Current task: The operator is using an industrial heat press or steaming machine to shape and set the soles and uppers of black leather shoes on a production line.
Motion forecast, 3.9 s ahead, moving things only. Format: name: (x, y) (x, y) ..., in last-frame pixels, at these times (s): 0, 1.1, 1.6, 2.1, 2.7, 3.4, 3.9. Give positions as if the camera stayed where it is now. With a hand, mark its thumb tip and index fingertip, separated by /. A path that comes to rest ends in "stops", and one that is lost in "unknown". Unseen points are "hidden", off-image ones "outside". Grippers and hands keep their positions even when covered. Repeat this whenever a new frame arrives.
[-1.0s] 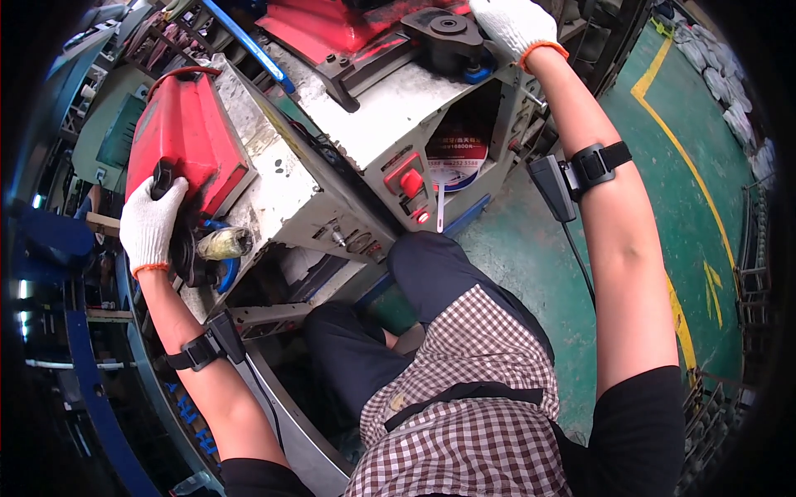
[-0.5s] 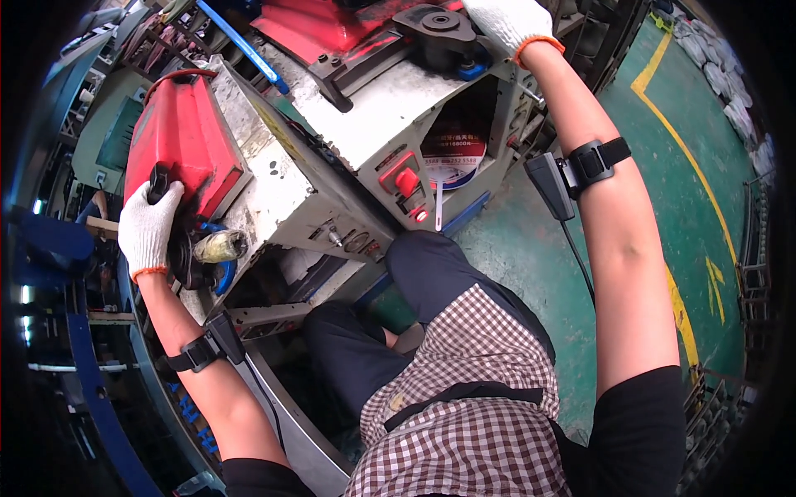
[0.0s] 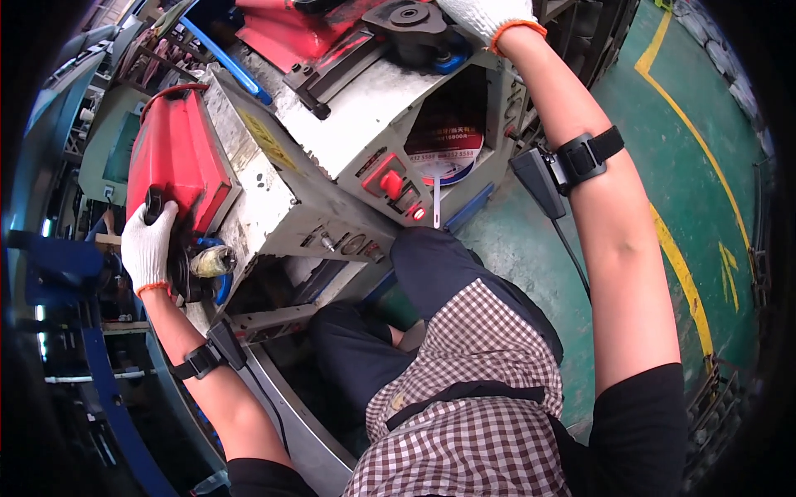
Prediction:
right hand: outside outside outside outside outside outside (490, 137)/(495, 134)

